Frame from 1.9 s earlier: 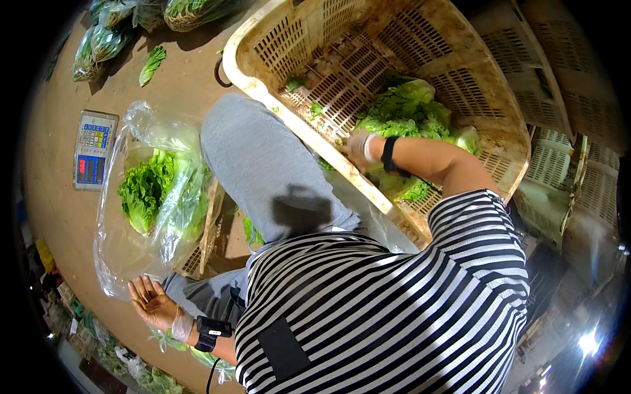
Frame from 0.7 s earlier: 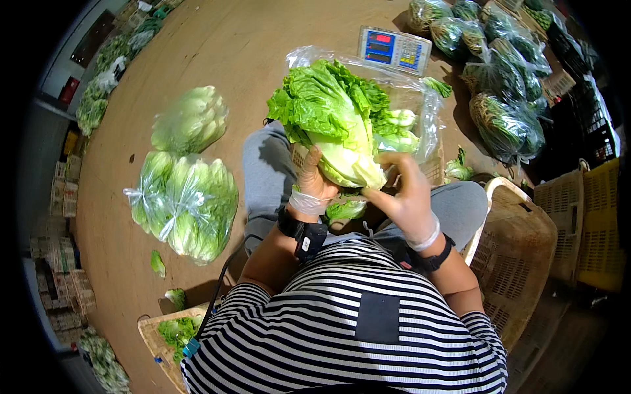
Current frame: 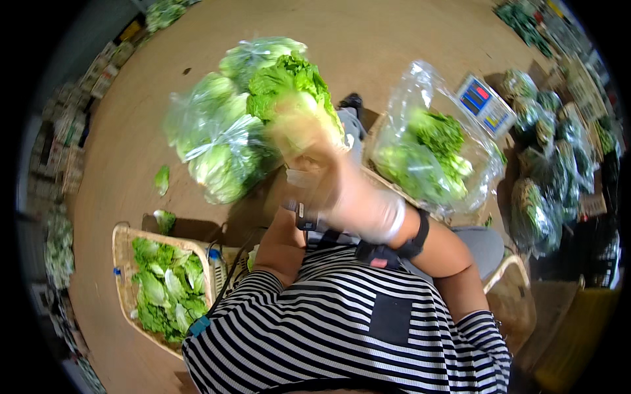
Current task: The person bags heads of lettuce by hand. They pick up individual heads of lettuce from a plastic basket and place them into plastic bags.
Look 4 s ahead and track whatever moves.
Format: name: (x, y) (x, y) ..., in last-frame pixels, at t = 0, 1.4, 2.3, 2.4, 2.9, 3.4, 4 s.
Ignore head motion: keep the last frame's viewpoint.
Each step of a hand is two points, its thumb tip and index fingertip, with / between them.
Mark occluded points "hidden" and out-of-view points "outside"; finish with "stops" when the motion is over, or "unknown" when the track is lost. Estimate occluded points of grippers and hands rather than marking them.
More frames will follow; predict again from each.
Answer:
green lettuce head: (291, 97) (503, 140) (422, 193) (429, 192) (443, 183) stops
green lettuce head: (435, 343) (435, 343) (435, 343) (435, 343) (435, 343) (413, 345) (454, 338)
clear plastic bag: (434, 146) (434, 146) (437, 155) (440, 160) stops
left hand: (272, 132)/(302, 106) (452, 145)/(446, 121) (436, 212)/(445, 214) (436, 210)/(445, 209) (453, 193)/(463, 183) (442, 197)/(444, 183) (449, 194)/(454, 181)
right hand: (321, 142)/(322, 135) (492, 160)/(488, 147) (437, 216)/(442, 202) (443, 221)/(446, 198) (468, 357)/(463, 358) (423, 357)/(430, 360) (458, 348)/(462, 351)

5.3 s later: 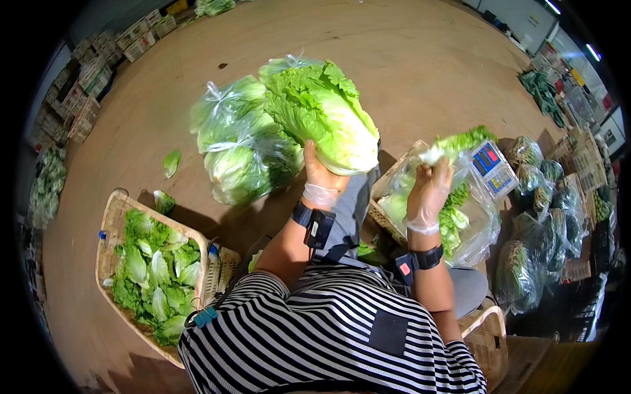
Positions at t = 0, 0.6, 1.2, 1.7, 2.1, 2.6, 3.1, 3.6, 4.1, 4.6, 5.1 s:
green lettuce head: (323, 116) (380, 119) (501, 210) (454, 217) (456, 210) (465, 213) stops
green lettuce head: (432, 365) (432, 365) (432, 365) (432, 365) (432, 365) (432, 365) (389, 358) (421, 375) (495, 280) (465, 206) (478, 226)
left hand: (306, 142)/(329, 118) (333, 146)/(368, 126) (461, 192)/(466, 191) (414, 217)/(424, 205) (414, 214)/(422, 209) (447, 243)/(446, 243) (458, 251)/(469, 249) (452, 241)/(460, 236) (492, 259)/(489, 283) (443, 234)/(451, 218) (449, 209)/(448, 194)
right hand: (440, 157)/(437, 156) (389, 169)/(418, 139) (485, 226)/(494, 217) (462, 229)/(468, 202) (440, 217)/(452, 194) (487, 254)/(498, 245) (376, 354)/(394, 337) (422, 381)/(426, 386) (443, 299)/(469, 300) (451, 240)/(451, 231) (467, 248)/(453, 229)

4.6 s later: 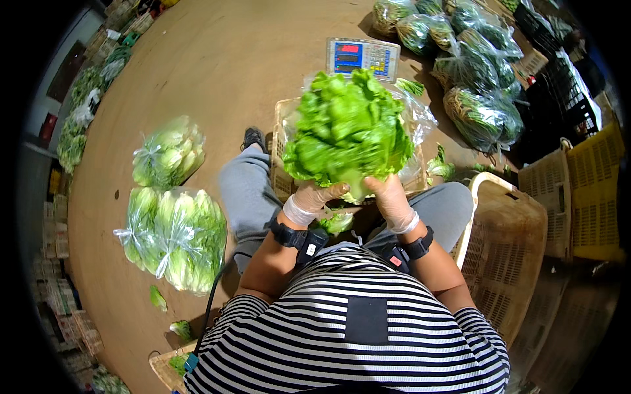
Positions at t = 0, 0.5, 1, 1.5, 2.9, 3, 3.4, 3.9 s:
green lettuce head: (347, 133) (378, 136) (331, 138) (294, 135) (375, 135) (378, 135) (359, 133) (370, 163)
left hand: (344, 187)/(344, 157) (325, 162)/(321, 139) (322, 158)/(327, 143) (290, 153)/(303, 136) (346, 145)/(337, 126) (351, 148)/(339, 126) (312, 147)/(308, 125) (339, 155)/(339, 138)
right hand: (361, 180)/(359, 164) (390, 164)/(357, 163) (374, 165)/(377, 164) (430, 156)/(426, 151) (410, 138)/(423, 125) (396, 143)/(404, 133) (410, 241)/(400, 222) (408, 174)/(410, 153)

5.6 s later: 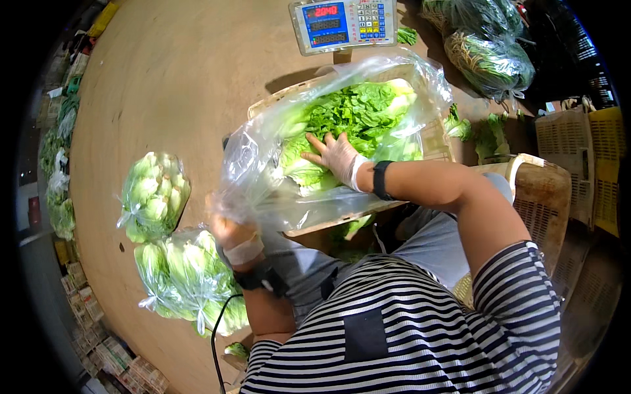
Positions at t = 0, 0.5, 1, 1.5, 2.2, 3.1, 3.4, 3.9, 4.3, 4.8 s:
green lettuce head: hidden hidden (486, 275) (475, 276) (492, 202) (233, 272) (332, 307) (393, 224) (372, 199) (374, 202)
clear plastic bag: (330, 136) (339, 133) (365, 149) (344, 164) stops
left hand: (231, 202)/(231, 192) (214, 200)/(230, 181) (258, 215)/(205, 190) (392, 190)/(387, 155) (435, 257)/(460, 205) (255, 313)/(247, 268) (253, 327)/(293, 274) (319, 251)/(311, 185) (368, 224)/(364, 187) (375, 216)/(342, 174)
right hand: (327, 163)/(301, 151) (316, 176)/(295, 155) (493, 281)/(503, 268) (468, 282)/(478, 260) (518, 239)/(554, 226) outside (378, 287)/(313, 358) (435, 208)/(393, 188) (416, 206)/(425, 170) (392, 207)/(403, 190)

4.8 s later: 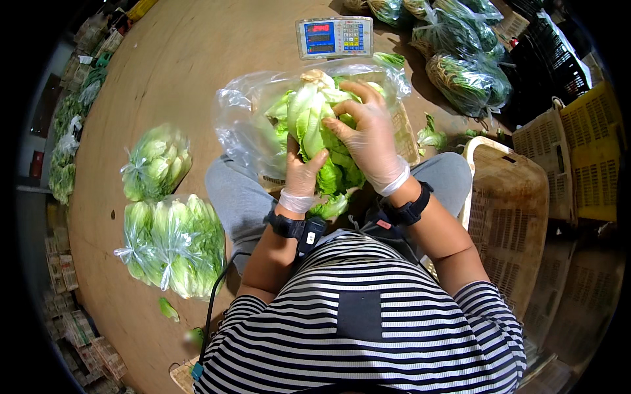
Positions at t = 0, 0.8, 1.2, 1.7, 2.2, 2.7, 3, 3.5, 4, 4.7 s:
green lettuce head: (323, 133) (311, 127) (308, 131) (288, 130) (289, 121) (283, 113) (280, 108) (246, 117) (162, 179) (153, 205)
left hand: (327, 152)/(307, 124) (303, 144)/(291, 123) (308, 149)/(280, 124) (283, 149)/(264, 128) (294, 140)/(261, 117) (283, 135)/(245, 110) (278, 132)/(238, 110) (251, 145)/(204, 124) (175, 202)/(131, 193) (147, 224)/(136, 204)
right hand: (330, 123)/(339, 113) (365, 146)/(365, 128) (321, 128)/(325, 112) (344, 235)/(341, 231) (316, 126)/(313, 116) (311, 111)/(310, 94) (306, 112)/(310, 92) (270, 119)/(276, 98) (182, 174)/(179, 156) (324, 216)/(315, 211)

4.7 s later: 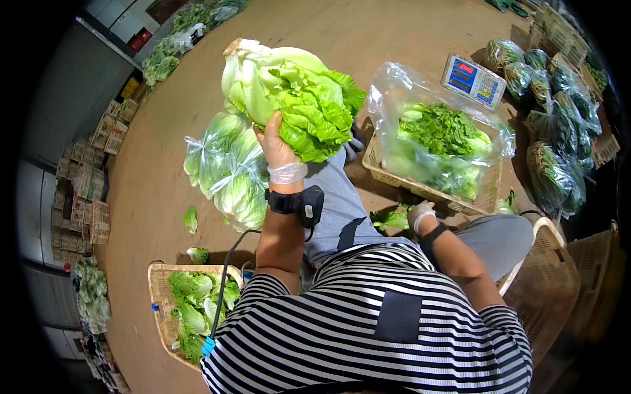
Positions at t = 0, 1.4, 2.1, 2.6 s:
green lettuce head: (291, 100) (459, 162) (466, 161) (464, 170)
clear plastic bag: (439, 136) (443, 141) (442, 145) (482, 134)
left hand: (279, 107)/(272, 92) (446, 180)/(468, 170) (462, 174)/(472, 150) (466, 184)/(481, 166)
right hand: (398, 216)/(393, 208) (500, 171)/(505, 173) (510, 158)/(506, 162) (548, 168)/(545, 162)

